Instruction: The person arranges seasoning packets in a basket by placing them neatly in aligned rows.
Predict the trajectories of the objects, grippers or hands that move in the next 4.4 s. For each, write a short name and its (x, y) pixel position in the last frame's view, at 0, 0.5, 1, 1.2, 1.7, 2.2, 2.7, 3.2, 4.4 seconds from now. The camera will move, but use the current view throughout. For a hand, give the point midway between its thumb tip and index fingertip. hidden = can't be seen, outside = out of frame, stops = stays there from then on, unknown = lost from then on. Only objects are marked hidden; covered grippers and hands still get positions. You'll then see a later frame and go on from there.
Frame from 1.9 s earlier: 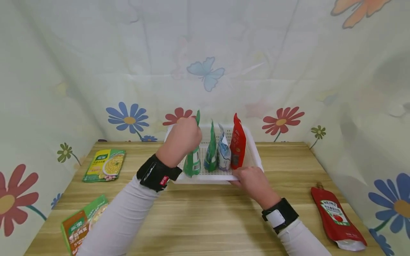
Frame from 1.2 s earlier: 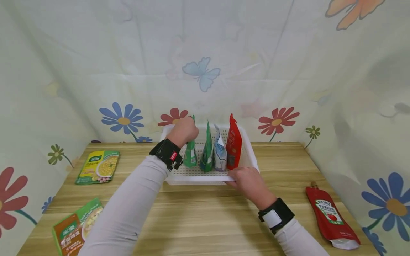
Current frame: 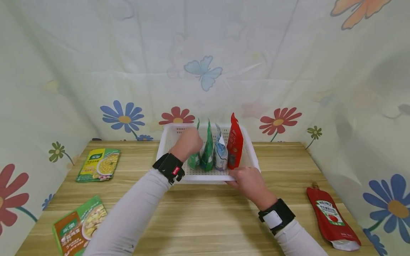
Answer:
left hand: (201, 142) (201, 145) (200, 147) (199, 147) (196, 157) (188, 178) stops
right hand: (230, 179) (230, 179) (230, 179) (229, 179) (229, 179) (229, 178) (229, 178) (230, 179) (262, 178)

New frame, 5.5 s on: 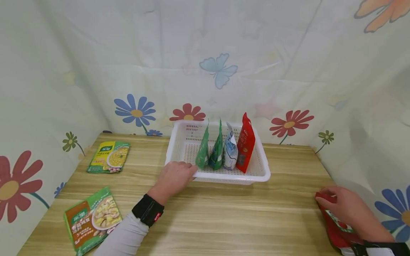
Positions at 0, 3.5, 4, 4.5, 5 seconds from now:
red Heinz ketchup pouch: (340, 223) (330, 212) (308, 197) (290, 192) (267, 189)
right hand: (317, 194) (328, 202) (308, 185) (290, 180) (267, 175)

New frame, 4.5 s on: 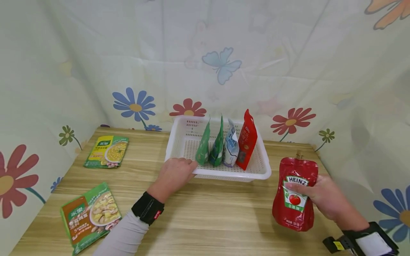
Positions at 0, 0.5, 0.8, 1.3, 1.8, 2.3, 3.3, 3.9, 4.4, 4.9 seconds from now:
red Heinz ketchup pouch: (295, 193) (273, 190) (262, 187) (247, 184) (240, 181) (239, 180) (231, 191) (231, 195) (228, 190) (228, 189)
left hand: (198, 170) (198, 170) (198, 171) (198, 171) (200, 172) (201, 172) (235, 165) (239, 170) (237, 166) (235, 164)
right hand: (291, 178) (269, 173) (258, 170) (245, 166) (238, 164) (237, 163) (227, 174) (229, 176) (228, 182) (229, 191)

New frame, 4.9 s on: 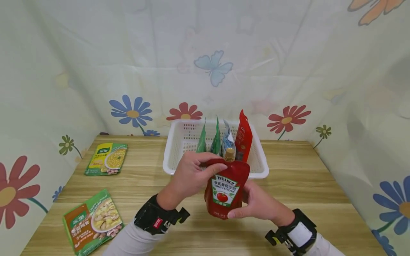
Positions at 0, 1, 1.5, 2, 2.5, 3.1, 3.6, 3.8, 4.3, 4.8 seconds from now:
red Heinz ketchup pouch: (225, 189) (227, 217) (225, 212) (229, 199) (223, 186) (225, 185) (221, 185) (216, 185) (209, 183) (200, 175)
left hand: (229, 165) (237, 188) (235, 180) (230, 168) (233, 173) (231, 174) (227, 173) (225, 171) (216, 167) (206, 158)
right hand: (227, 191) (217, 217) (222, 214) (222, 197) (218, 188) (216, 187) (215, 186) (219, 184) (241, 174) (243, 176)

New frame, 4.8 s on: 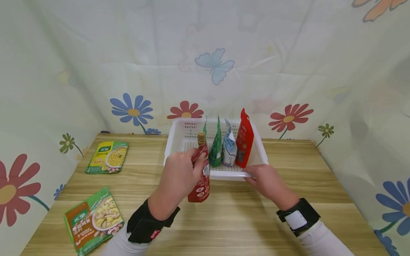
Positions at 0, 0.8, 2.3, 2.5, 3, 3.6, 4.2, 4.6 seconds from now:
red Heinz ketchup pouch: (201, 174) (189, 148) (188, 144) (188, 145) stops
left hand: (206, 157) (196, 129) (195, 126) (196, 127) (196, 131) (196, 136) stops

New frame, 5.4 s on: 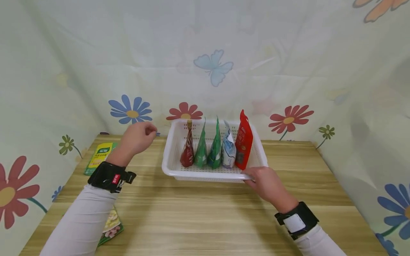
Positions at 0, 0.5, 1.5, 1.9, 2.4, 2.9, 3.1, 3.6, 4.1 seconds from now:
yellow and green soup packet: (102, 156) (102, 156) (109, 158) (109, 158) (109, 159) (111, 160) (112, 162) (115, 163) (117, 157)
left hand: (161, 133) (136, 147) (112, 145) (113, 147) (114, 150) (115, 151) (115, 153) (115, 154) (121, 148)

